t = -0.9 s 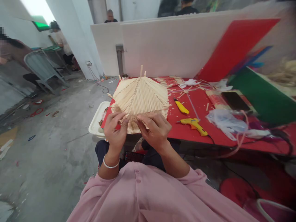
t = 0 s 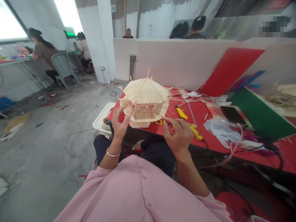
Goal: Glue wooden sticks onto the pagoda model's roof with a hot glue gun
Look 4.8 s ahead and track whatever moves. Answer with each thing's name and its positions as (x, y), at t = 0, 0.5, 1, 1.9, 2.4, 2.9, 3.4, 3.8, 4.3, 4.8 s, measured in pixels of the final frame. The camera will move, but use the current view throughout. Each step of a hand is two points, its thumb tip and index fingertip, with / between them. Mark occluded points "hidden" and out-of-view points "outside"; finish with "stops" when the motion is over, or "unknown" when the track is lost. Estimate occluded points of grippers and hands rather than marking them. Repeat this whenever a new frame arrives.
thin wooden stick: (164, 118) (181, 127) (182, 116) (184, 103) hidden hidden hidden hidden hidden hidden
left hand: (129, 114)/(125, 107) (151, 133)/(149, 128) (154, 127)/(155, 128) (172, 102)/(172, 102) (168, 100)/(164, 101) (166, 101)/(158, 100) (165, 102)/(159, 101) (166, 102)/(160, 101) (165, 101)/(160, 102) (167, 103)/(163, 102)
right hand: (167, 122)/(165, 118) (182, 130)/(180, 128) (188, 129)/(187, 126) (186, 102)/(184, 102) (172, 97)/(171, 97) (157, 99)/(155, 99) (159, 99)/(156, 99) (159, 98)/(157, 99) (160, 100)/(157, 100) (158, 98)/(158, 98)

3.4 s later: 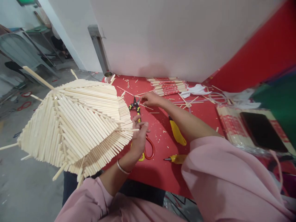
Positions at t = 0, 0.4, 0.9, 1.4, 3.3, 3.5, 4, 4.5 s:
black and yellow cutting pliers: (135, 106) (135, 106) (135, 106) (135, 106) (135, 106) (132, 106) (132, 114) hidden
left hand: (147, 122)/(139, 116) (148, 123)/(140, 117) (147, 122)/(140, 117) (150, 124)/(144, 119) (68, 150)/(64, 146) (97, 163)/(97, 159) (136, 136)/(138, 134) (131, 148)/(131, 146)
right hand: (144, 104)/(140, 103) (145, 103)/(142, 102) (145, 106)/(142, 105) (142, 103)/(142, 102) (123, 124)/(125, 121) (132, 115)/(130, 113) (127, 113)/(127, 112) (120, 109)/(122, 104)

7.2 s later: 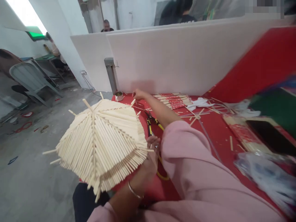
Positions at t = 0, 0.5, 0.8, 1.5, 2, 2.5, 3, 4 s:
yellow hot glue gun: (215, 183) (215, 183) (215, 183) (215, 183) outside (150, 192) (148, 143) (130, 141)
short wooden stick piece: hidden (171, 169) (174, 192) outside outside outside (59, 194) (79, 184)
left hand: (147, 137)/(152, 136) (154, 154)/(171, 159) (171, 183)/(178, 181) outside outside outside (56, 195)/(62, 198) (73, 182)/(79, 184)
right hand: (130, 100)/(132, 98) (182, 174)/(171, 159) (181, 189)/(172, 170) unknown

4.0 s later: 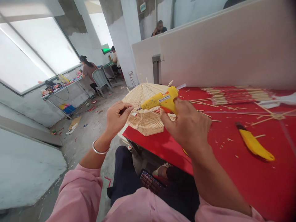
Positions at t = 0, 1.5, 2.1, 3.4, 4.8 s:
short wooden stick piece: (133, 109) (134, 109) (135, 110) (132, 108) (127, 109)
left hand: (132, 107)/(133, 110) (132, 108)/(134, 111) (134, 109)/(136, 111) (127, 106)/(134, 108) (125, 109)/(129, 110)

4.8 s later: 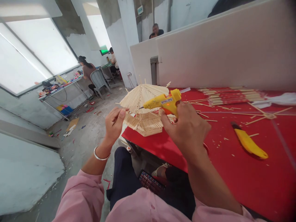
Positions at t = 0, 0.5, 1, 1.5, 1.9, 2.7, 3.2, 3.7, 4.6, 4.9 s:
yellow hot glue gun: (166, 102) (184, 113) (184, 126) (175, 135) (179, 142) (187, 156) (227, 146) (178, 136) (163, 136) (164, 137)
short wooden stick piece: (127, 110) (138, 145) (122, 144) (121, 147) (126, 148) (140, 153) (157, 151) (155, 146) (147, 144) (148, 146)
left hand: (125, 110)/(129, 111) (139, 145)/(134, 145) (122, 145)/(125, 145) (120, 149)/(122, 145) (124, 149)/(126, 147) (143, 158)/(141, 150) (161, 159)/(153, 147) (159, 152)/(155, 143) (142, 152)/(147, 145) (142, 153)/(148, 146)
right hand: (164, 111)/(174, 103) (167, 122)/(184, 124) (166, 136)/(189, 141) (159, 145)/(183, 153) (161, 153)/(185, 155) (178, 169)/(193, 169) (205, 159)/(221, 160) (157, 152)/(168, 141) (150, 144)/(158, 141) (149, 146)/(159, 143)

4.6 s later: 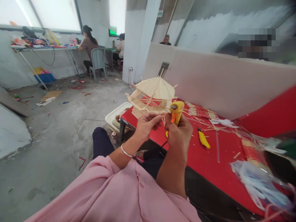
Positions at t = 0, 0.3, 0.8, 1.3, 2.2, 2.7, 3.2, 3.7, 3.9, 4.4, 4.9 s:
yellow hot glue gun: (176, 112) (175, 114) (179, 115) (182, 117) (181, 123) (180, 122) (180, 123) (179, 122) stops
short wooden stick piece: (162, 116) (161, 118) (163, 120) (161, 120) (162, 123) (162, 124) stops
left hand: (163, 116)/(159, 118) (162, 118)/(159, 119) (163, 119)/(160, 121) (162, 120)/(158, 120) (164, 123)/(161, 124) (162, 122)/(159, 125) (163, 123)/(159, 125) (162, 122)/(160, 125) (161, 121)/(159, 125) (161, 121)/(158, 123) (160, 122)/(157, 123)
right hand: (165, 115)/(168, 116) (162, 117)/(167, 119) (165, 118)/(168, 119) (163, 118)/(170, 120) (162, 124)/(170, 125) (163, 123)/(171, 123) (164, 123)/(170, 123) (163, 122)/(169, 123) stops

